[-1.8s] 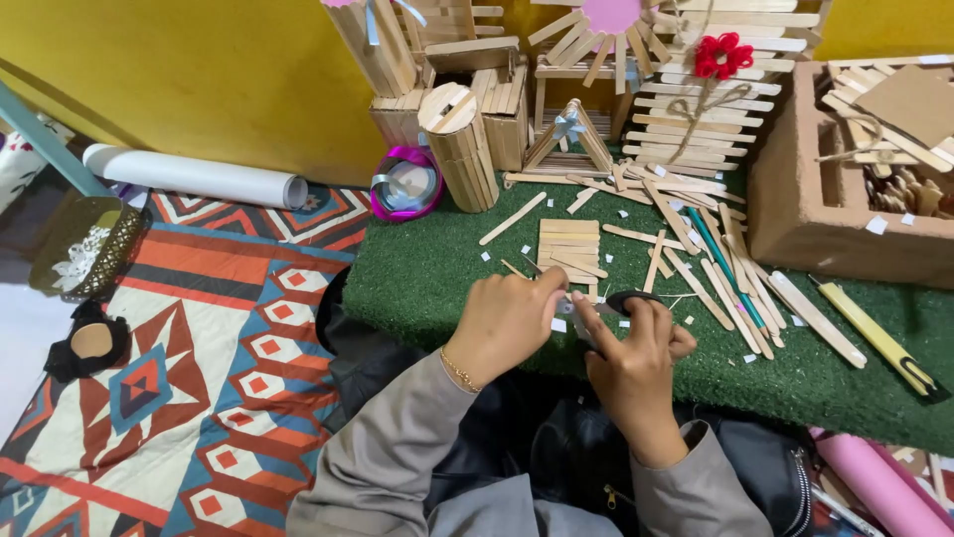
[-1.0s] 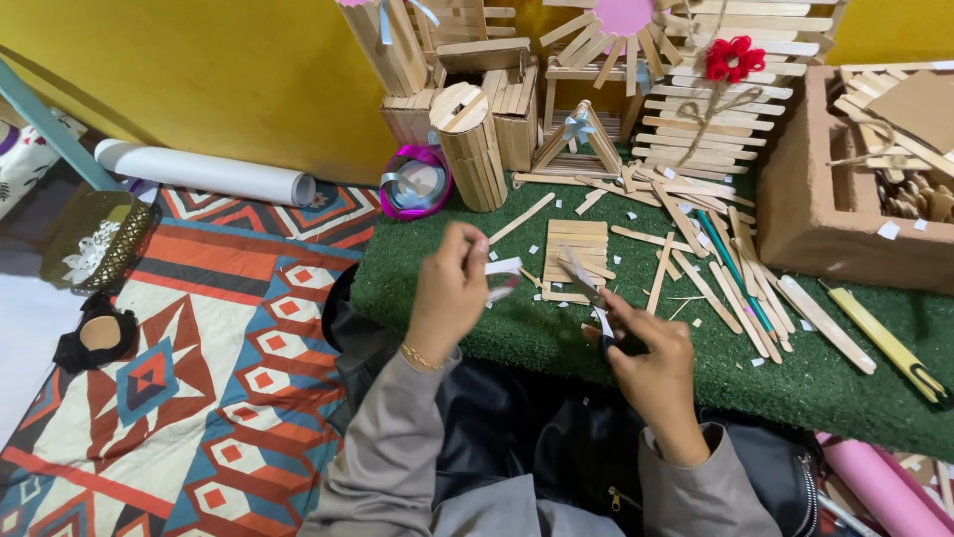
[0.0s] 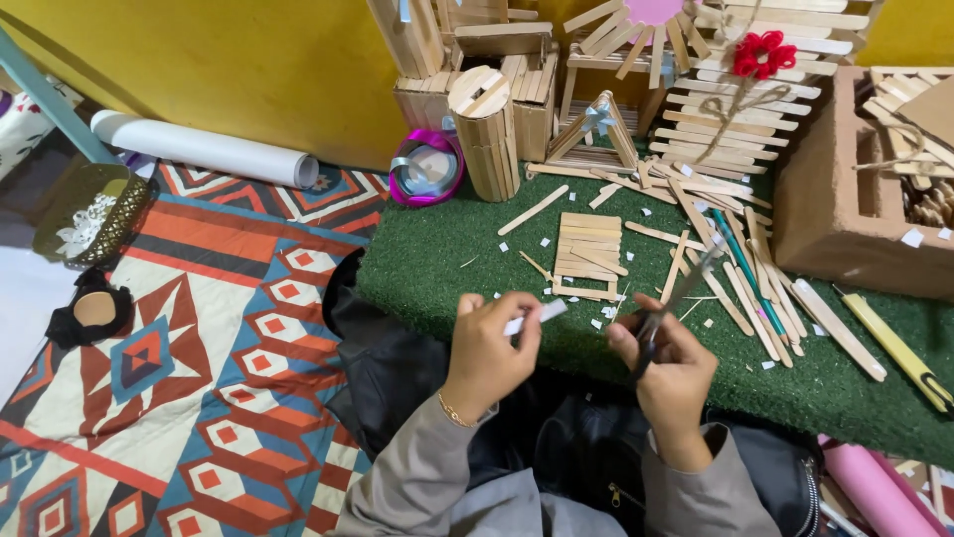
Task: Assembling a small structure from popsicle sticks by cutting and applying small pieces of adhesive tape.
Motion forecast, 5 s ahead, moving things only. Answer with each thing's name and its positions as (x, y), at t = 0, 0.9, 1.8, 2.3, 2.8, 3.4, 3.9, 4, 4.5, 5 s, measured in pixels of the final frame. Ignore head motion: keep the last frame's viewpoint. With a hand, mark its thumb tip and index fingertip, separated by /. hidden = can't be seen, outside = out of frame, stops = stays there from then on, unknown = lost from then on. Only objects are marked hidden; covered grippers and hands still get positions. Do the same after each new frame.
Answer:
black-handled scissors: (666, 307) (562, 337) (559, 335) (559, 331) (579, 302) (576, 313) (657, 299) (648, 305) (622, 309) (693, 286)
roll of white tape: (522, 321) (506, 311) (500, 310) (496, 308) (484, 275) (482, 283) stops
left hand: (536, 316)/(538, 312) (532, 299)/(528, 303) (527, 299)/(525, 299) (524, 297)/(520, 302) (520, 293)/(519, 279) (553, 273)/(556, 287) (600, 329)/(582, 262) (596, 325)/(571, 252) (577, 325)/(597, 251) (592, 263)/(593, 263)
right hand: (608, 331)/(638, 297) (551, 374)/(547, 341) (551, 373)/(545, 344) (553, 376)/(552, 339) (590, 342)/(601, 298) (584, 358)/(589, 301) (609, 335)/(635, 300) (605, 338)/(630, 301) (597, 341)/(619, 310) (641, 310)/(673, 289)

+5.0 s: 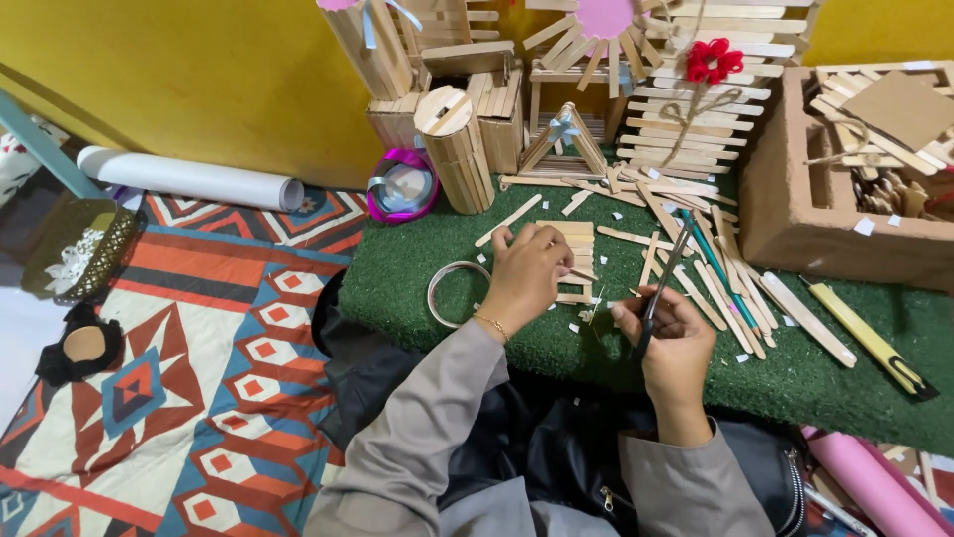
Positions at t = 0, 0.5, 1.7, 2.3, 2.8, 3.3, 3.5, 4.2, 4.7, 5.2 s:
black-handled scissors: (660, 286) (635, 309) (610, 309) (653, 292) (628, 318) (586, 318) (582, 318) (583, 325) (539, 347) (541, 346)
roll of white tape: (461, 294) (461, 294) (461, 294) (461, 294) (461, 296) (508, 332) (501, 330) (481, 326) (485, 310) (486, 310)
short popsicle stick: (575, 273) (592, 303) (590, 315) (575, 299) (567, 302) stops
left hand: (566, 269)/(566, 270) (585, 313)/(580, 300) (579, 326)/(582, 316) (560, 307)/(562, 305) (497, 330)/(488, 297) (506, 363)/(511, 355) (513, 361)/(520, 337) (495, 322)/(500, 316) (509, 304)/(512, 301) (509, 303)/(512, 300)
right hand: (612, 313)/(642, 291) (585, 345)/(611, 313) (590, 340)/(613, 304) (609, 321)/(639, 297) (589, 337)/(613, 293) (545, 351)/(563, 311) (544, 355)/(562, 320) (551, 358)/(563, 324) (521, 378)/(526, 346) (524, 375)/(526, 343)

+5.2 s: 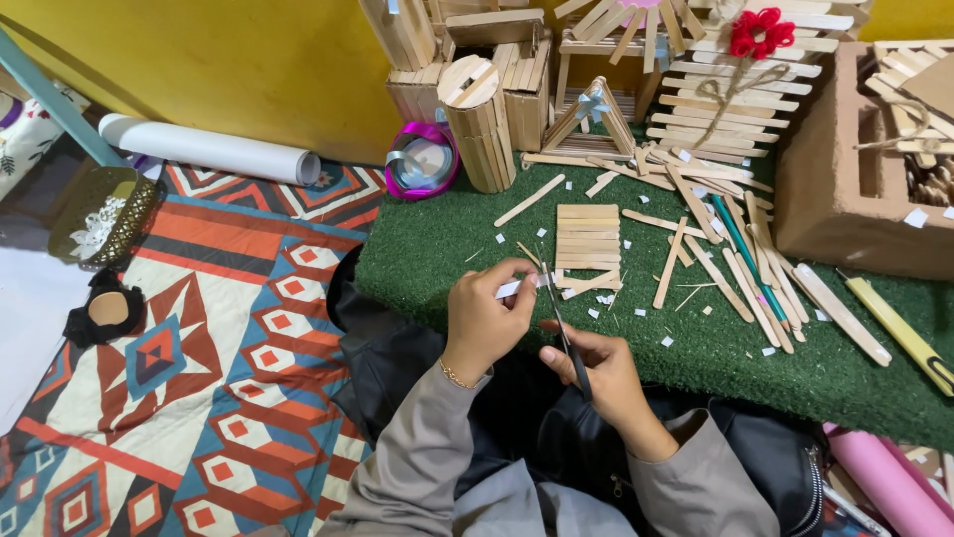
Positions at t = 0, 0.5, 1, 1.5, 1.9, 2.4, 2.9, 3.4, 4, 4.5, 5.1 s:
black-handled scissors: (562, 328) (563, 324) (561, 320) (564, 317) (630, 323) (570, 306) (604, 305) (642, 320) (689, 303) (718, 283) (703, 293)
roll of white tape: (508, 288) (512, 289) (509, 289) (506, 288) (463, 246) (476, 253) stops
short popsicle stick: (590, 285) (590, 285) (590, 285) (590, 285) (590, 285) (590, 285) (590, 285) (590, 285) (590, 283) (596, 295) (607, 317)
left hand: (532, 282)/(536, 279) (536, 286)/(540, 283) (531, 286)/(537, 282) (526, 286)/(531, 282) (477, 256)/(472, 223) (530, 266)/(540, 256) (512, 259)/(517, 262) (595, 326)/(596, 326) (578, 286)/(547, 264) (597, 307)/(594, 296) (610, 324)/(609, 317)
right hand: (543, 357)/(546, 324) (543, 353)/(546, 324) (543, 356)/(550, 326) (547, 353)/(554, 323) (588, 342)/(618, 297) (576, 345)/(581, 292) (602, 353)/(602, 299) (595, 341)/(613, 309) (634, 323)/(653, 298) (648, 305)/(678, 285) (633, 311)/(665, 294)

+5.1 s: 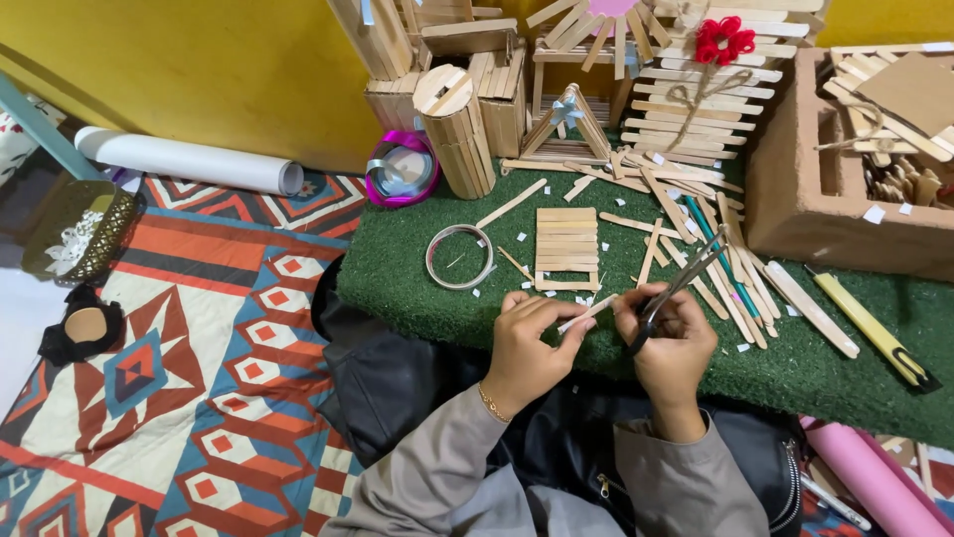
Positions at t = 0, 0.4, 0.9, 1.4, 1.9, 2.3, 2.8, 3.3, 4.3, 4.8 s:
black-handled scissors: (674, 286) (658, 301) (689, 276) (687, 277) (673, 255) (622, 242) (593, 169) stops
short popsicle stick: (587, 313) (582, 316) (589, 305) (587, 309) (533, 254) (553, 231) (560, 244) (563, 245) (558, 255) (557, 258)
left hand: (588, 320)/(587, 314) (583, 322)/(582, 313) (560, 304)/(556, 293) (557, 304)/(565, 314) (519, 276)/(511, 251) (530, 246)/(526, 228) (533, 228)/(533, 232) (535, 231)/(535, 242) stops
right hand: (612, 307)/(642, 289) (609, 301)/(646, 282) (623, 304)/(655, 288) (617, 306)/(651, 290) (664, 315)/(705, 291) (661, 315)/(668, 302) (590, 254)/(591, 238) (583, 255)/(591, 242) (577, 268)/(583, 262) (575, 270)/(585, 270)

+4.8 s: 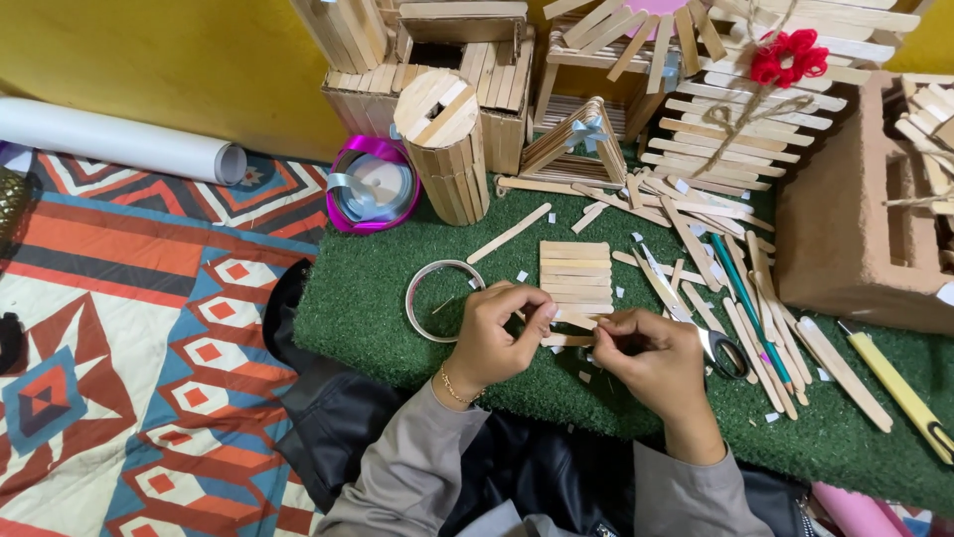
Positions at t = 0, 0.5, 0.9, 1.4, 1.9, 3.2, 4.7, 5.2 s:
right hand: (594, 332)/(606, 331) (605, 327)/(612, 333) (602, 311)/(604, 306) (593, 310)/(597, 310) (605, 303)/(605, 311) stops

